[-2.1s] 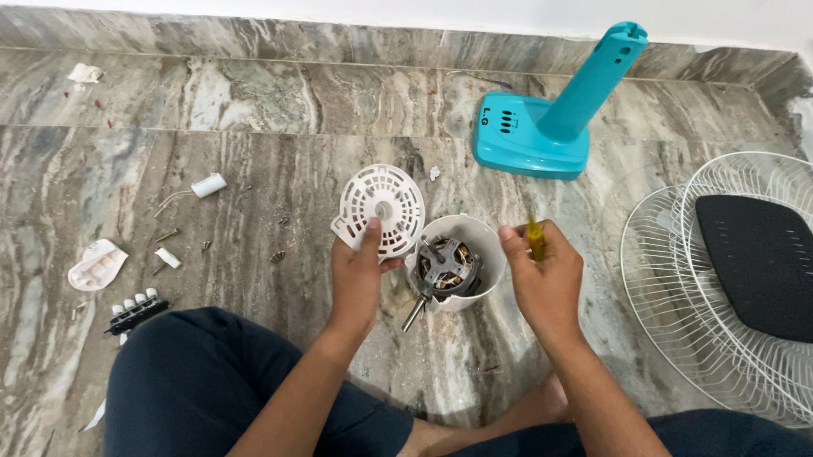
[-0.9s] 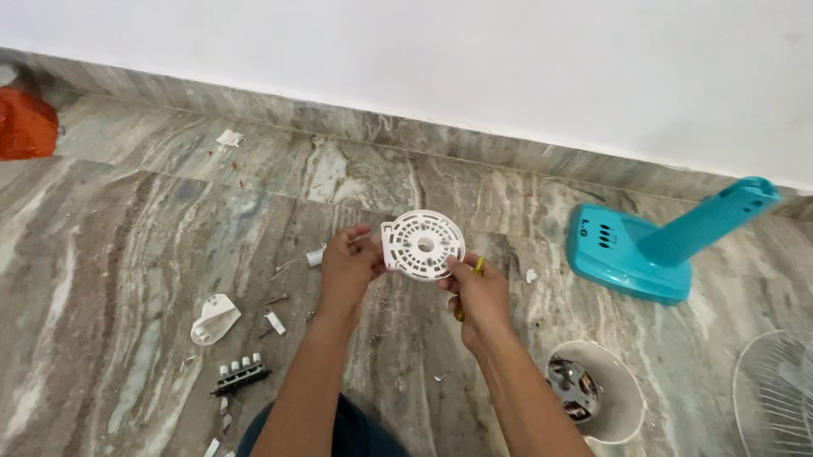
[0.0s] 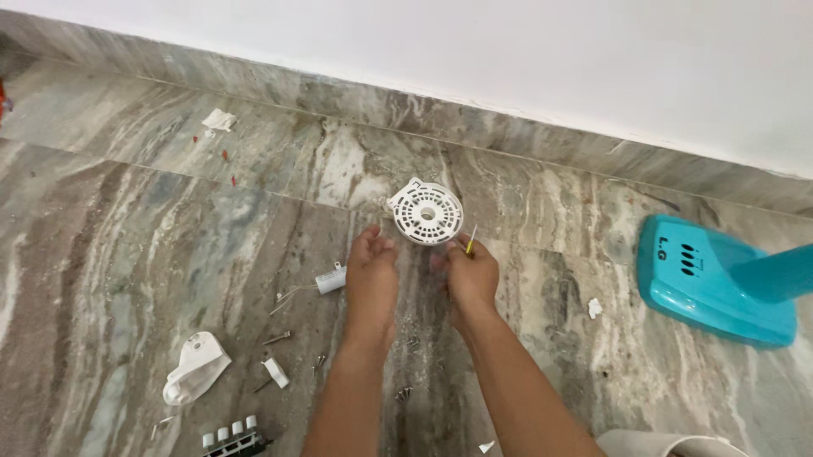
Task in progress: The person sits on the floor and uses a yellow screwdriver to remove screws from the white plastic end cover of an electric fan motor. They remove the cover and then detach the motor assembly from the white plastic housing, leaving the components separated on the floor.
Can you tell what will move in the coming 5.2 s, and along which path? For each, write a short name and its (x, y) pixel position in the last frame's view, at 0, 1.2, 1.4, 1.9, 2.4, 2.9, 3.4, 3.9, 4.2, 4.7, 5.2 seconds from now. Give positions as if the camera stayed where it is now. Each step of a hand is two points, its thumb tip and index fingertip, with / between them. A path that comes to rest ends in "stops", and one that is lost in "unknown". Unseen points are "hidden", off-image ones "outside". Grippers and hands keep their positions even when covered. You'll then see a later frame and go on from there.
yellow screwdriver: (470, 245) outside outside outside (756, 455) outside outside outside outside outside outside
white plastic motor housing: (667, 446) (667, 446) (667, 446) (667, 446) outside outside outside outside (672, 453) outside outside
left hand: (390, 250)/(378, 226) (615, 426)/(592, 372) outside/(622, 395) outside/(662, 451) outside outside/(676, 456) (667, 450)/(649, 440) (673, 443)/(651, 438) (674, 441)/(660, 428) (666, 444)/(666, 441) (651, 430)/(653, 430)
right hand: (451, 246)/(454, 235) outside outside outside/(724, 445) outside/(719, 429) outside outside outside outside outside/(716, 402) outside/(728, 401)

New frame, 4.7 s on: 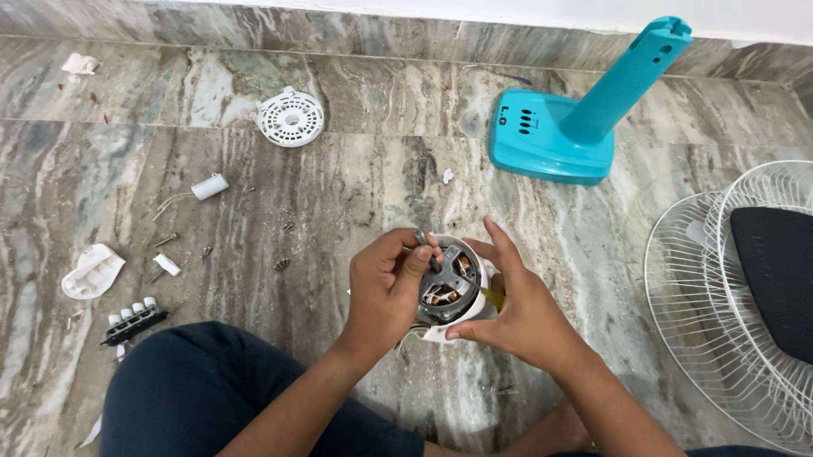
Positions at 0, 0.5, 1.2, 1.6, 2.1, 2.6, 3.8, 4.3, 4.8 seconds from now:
yellow screwdriver: (493, 296) (507, 281) (504, 286) (512, 280) (493, 287) (497, 285) (574, 253) (519, 245) (444, 157)
metal fan motor: (445, 277) (436, 279) (422, 277) (422, 268) (410, 270) (418, 270) (407, 257) (413, 254) (375, 227)
white plastic motor housing: (457, 292) (473, 299) (462, 304) (463, 287) (450, 290) (458, 282) (532, 218) (484, 207) (411, 115)
left hand: (427, 246)/(435, 247) (411, 236)/(422, 240) (385, 221)/(399, 230) (384, 224)/(395, 231) (364, 215)/(377, 223) (378, 218)/(391, 228) (362, 216)/(377, 222) (393, 222)/(399, 224) (342, 192)/(349, 191)
right hand: (449, 341)/(489, 219) (466, 337)/(496, 215) (469, 348)/(471, 235) (478, 325)/(483, 249) (456, 333)/(474, 254) (463, 323)/(482, 251) (525, 264)/(583, 222) (473, 247)/(515, 214) (404, 164)/(447, 133)

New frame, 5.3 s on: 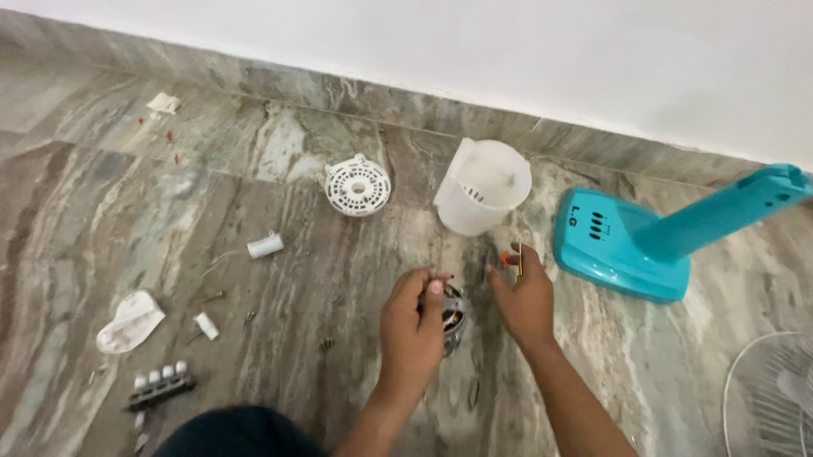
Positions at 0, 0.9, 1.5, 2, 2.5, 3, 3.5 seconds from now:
yellow screwdriver: (520, 269) (651, 428) (594, 418) (590, 429) (586, 431) (562, 440) (567, 453)
metal fan motor: (448, 317) (502, 365) (519, 382) (519, 393) (520, 394) (521, 384) (524, 395)
left hand: (439, 284)/(446, 277) (492, 355)/(493, 327) (482, 391)/(492, 349) (475, 381)/(479, 353) (513, 431)/(509, 353) (528, 420)/(504, 339) (524, 405)/(505, 345)
right hand: (489, 269)/(516, 246) (616, 435)/(617, 405) (571, 435)/(573, 402) (574, 450)/(576, 413) (587, 443)/(579, 404) (566, 450)/(557, 391) (563, 445)/(558, 430)

